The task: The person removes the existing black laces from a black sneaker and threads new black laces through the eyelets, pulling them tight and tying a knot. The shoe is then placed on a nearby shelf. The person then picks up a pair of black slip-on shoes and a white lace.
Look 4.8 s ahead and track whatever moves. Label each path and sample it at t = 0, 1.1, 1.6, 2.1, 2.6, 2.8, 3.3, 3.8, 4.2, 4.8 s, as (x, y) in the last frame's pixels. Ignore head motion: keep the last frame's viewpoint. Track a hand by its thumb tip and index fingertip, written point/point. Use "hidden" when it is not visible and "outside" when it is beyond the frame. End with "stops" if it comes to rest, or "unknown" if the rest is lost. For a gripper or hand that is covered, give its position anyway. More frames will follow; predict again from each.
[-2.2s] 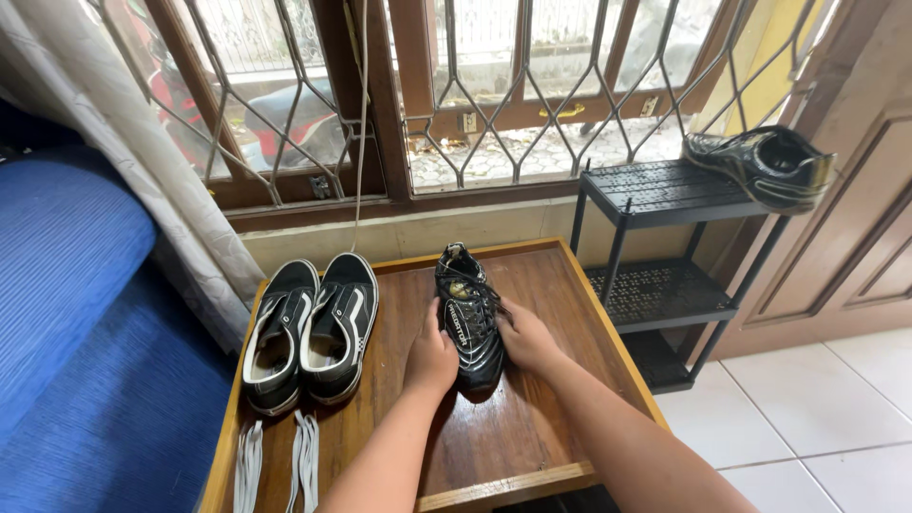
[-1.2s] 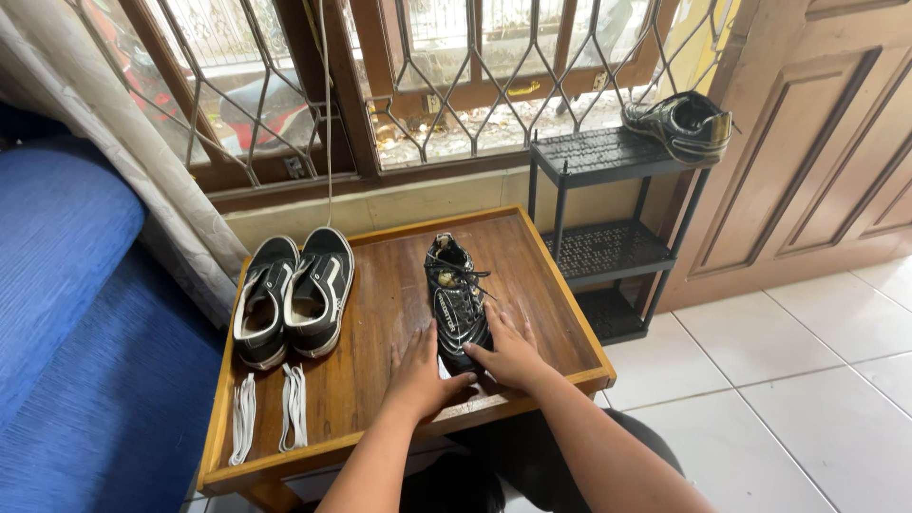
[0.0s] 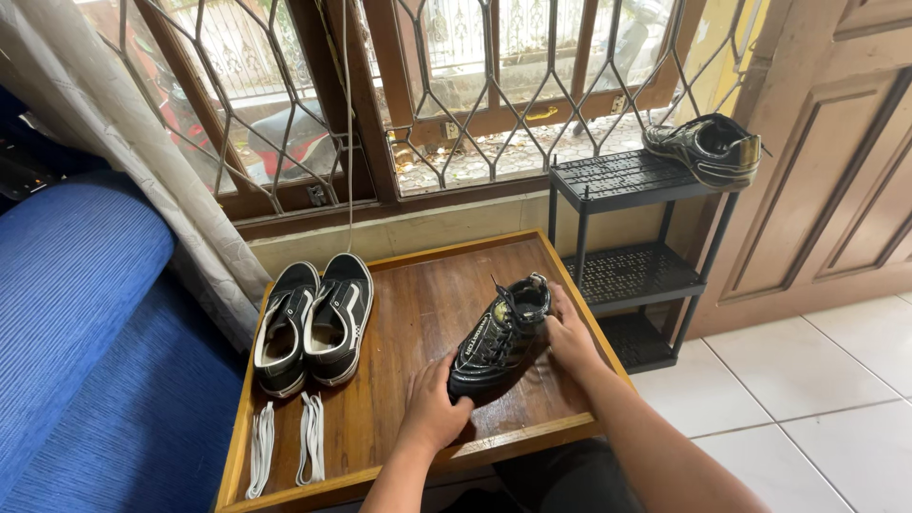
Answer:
black laced sports shoe: (500, 342) (463, 352) (472, 318) (473, 318) (471, 317) (473, 316) (471, 321) (600, 228) (671, 169) (673, 166)
left hand: (465, 397)/(451, 349) (464, 381)/(434, 353) (473, 382)/(442, 340) (475, 378)/(447, 339) (471, 377)/(445, 337) (472, 375)/(445, 335) (470, 375)/(448, 340) (589, 292)/(565, 238) (644, 222)/(625, 179) (653, 192)/(642, 146)
right hand: (544, 313)/(544, 285) (490, 382)/(498, 359) (497, 376)/(504, 348) (495, 374)/(503, 341) (493, 372)/(500, 339) (493, 370)/(501, 337) (500, 369)/(502, 336) (631, 275)/(639, 237) (668, 241)/(697, 170) (674, 193)/(695, 156)

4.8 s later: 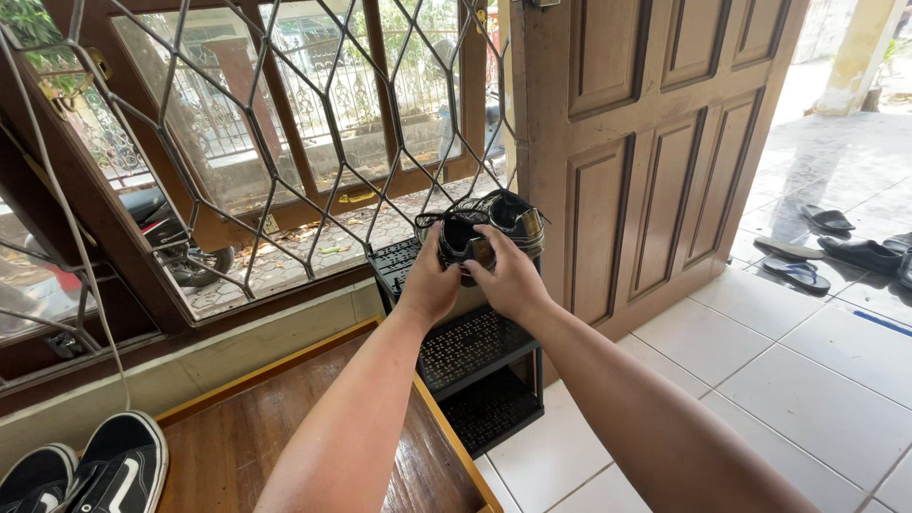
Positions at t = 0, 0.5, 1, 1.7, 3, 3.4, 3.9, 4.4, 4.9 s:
black canvas sneaker with white stripe: (114, 470) (114, 470) (114, 470) (114, 470) (114, 470) (114, 470) (148, 479) (148, 503) outside
left hand: (455, 264)/(436, 221) (457, 287)/(451, 232) (448, 290)/(434, 244) (434, 292)/(434, 246) (264, 506)/(272, 494) (192, 512)/(184, 505) outside outside outside
right hand: (470, 266)/(480, 226) (474, 269)/(484, 221) (470, 281)/(483, 220) (456, 280)/(468, 226) (297, 484)/(298, 473) (286, 492)/(287, 484) (250, 509)/(251, 492) (166, 512)/(175, 479) (242, 482)/(243, 461)

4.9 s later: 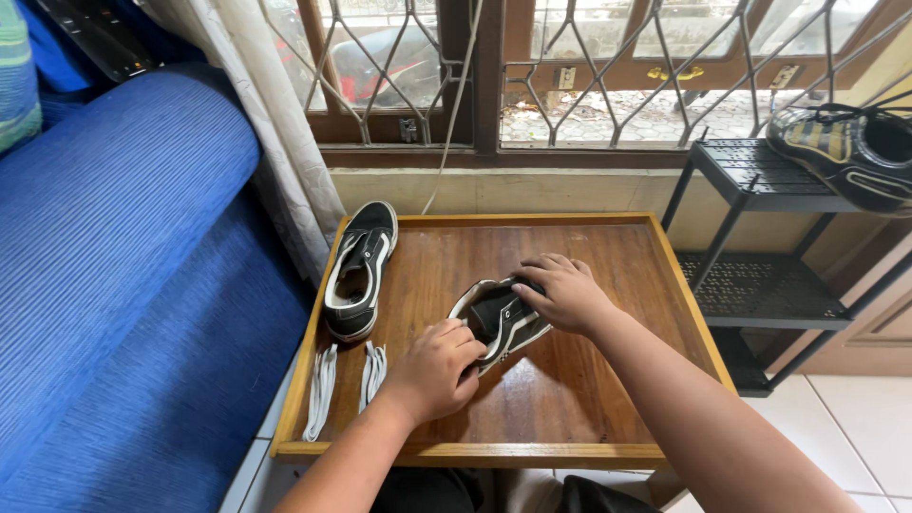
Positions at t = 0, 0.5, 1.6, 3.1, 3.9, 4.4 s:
black canvas sneaker with white stripe: (502, 316) (542, 324) (544, 317) stops
white shoelace: (372, 375) (372, 375) (372, 375) (471, 367) (522, 387) (540, 399)
left hand: (483, 373)/(481, 354) (506, 308)/(503, 289) (505, 346)/(504, 333) (458, 367)/(459, 366) (496, 396)/(495, 399) (516, 399)/(517, 392)
right hand: (518, 288)/(515, 274) (558, 329)/(569, 328) (583, 307)/(589, 288) (501, 363)/(501, 371) (545, 416)/(528, 379) (558, 398)/(556, 392)

